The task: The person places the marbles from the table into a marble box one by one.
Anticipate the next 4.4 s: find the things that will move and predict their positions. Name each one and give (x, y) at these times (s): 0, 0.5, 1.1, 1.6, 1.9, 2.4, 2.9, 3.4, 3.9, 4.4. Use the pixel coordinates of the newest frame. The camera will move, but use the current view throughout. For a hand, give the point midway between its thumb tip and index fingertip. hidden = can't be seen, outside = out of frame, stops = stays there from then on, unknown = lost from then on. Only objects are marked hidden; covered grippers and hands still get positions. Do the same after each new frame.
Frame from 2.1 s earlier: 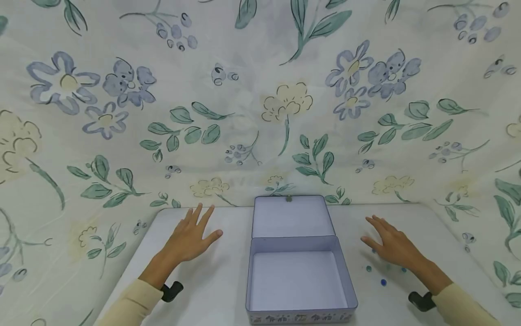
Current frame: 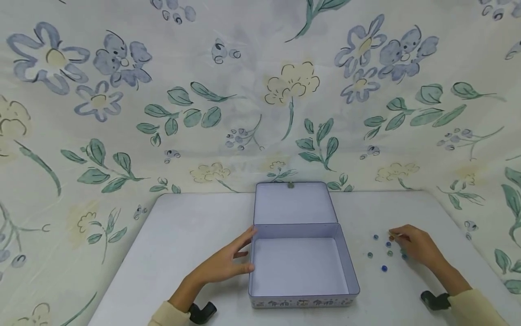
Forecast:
yellow-green marble: (392, 237) (392, 234) (393, 233) (387, 225) (377, 220) (354, 215) (328, 216) (305, 219) (285, 228) (272, 236)
right hand: (378, 236) (379, 235) (379, 233) (372, 226) (361, 219) (339, 214) (314, 216) (291, 219) (272, 228) (258, 237)

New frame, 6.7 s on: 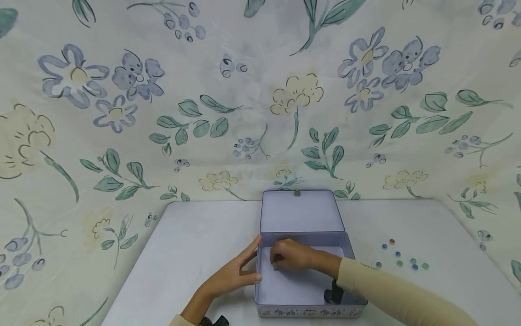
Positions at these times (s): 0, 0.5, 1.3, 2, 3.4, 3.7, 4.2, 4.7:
yellow-green marble: (275, 266) (274, 266) (323, 264) stops
right hand: (260, 264) (260, 264) (286, 228) (363, 223) (377, 242) (376, 241) (377, 240) (372, 233)

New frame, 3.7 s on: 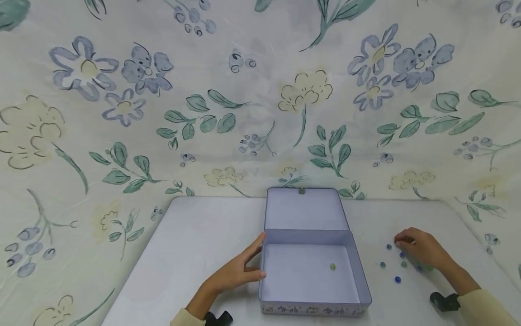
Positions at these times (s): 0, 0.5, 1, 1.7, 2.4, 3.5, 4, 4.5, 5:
reddish-brown marble: (396, 241) (397, 239) (394, 233) (358, 226) (310, 228) (283, 246) (279, 248) (278, 258) (279, 263)
right hand: (380, 241) (381, 240) (377, 233) (343, 226) (296, 230) (269, 247) (266, 248) (265, 258) (265, 261)

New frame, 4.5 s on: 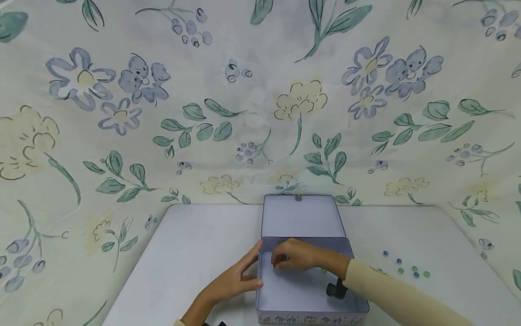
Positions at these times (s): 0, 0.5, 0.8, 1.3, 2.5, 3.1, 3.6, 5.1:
reddish-brown marble: (275, 266) (276, 272) (276, 274) (276, 273) (275, 274) (327, 278) stops
right hand: (262, 266) (263, 269) (261, 271) (261, 270) (261, 272) (262, 259) (287, 247) (373, 244)

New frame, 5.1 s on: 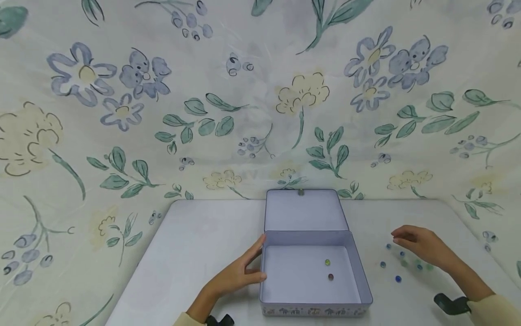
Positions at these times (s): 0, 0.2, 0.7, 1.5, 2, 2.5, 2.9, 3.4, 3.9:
blue marble: (388, 246) (388, 246) (388, 246) (388, 246) (387, 246) (388, 246) (389, 245) (390, 238) (382, 234)
right hand: (376, 238) (375, 239) (375, 245) (373, 247) (373, 247) (373, 247) (373, 246) (374, 240) (365, 234)

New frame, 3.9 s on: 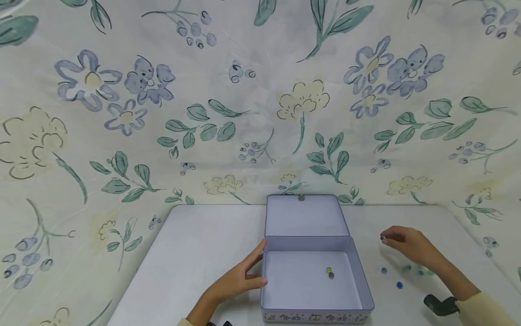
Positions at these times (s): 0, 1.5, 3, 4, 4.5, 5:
blue marble: (383, 238) (317, 236) (287, 246) (275, 258) (274, 261) (273, 265)
right hand: (366, 239) (303, 237) (273, 249) (263, 259) (262, 262) (260, 265)

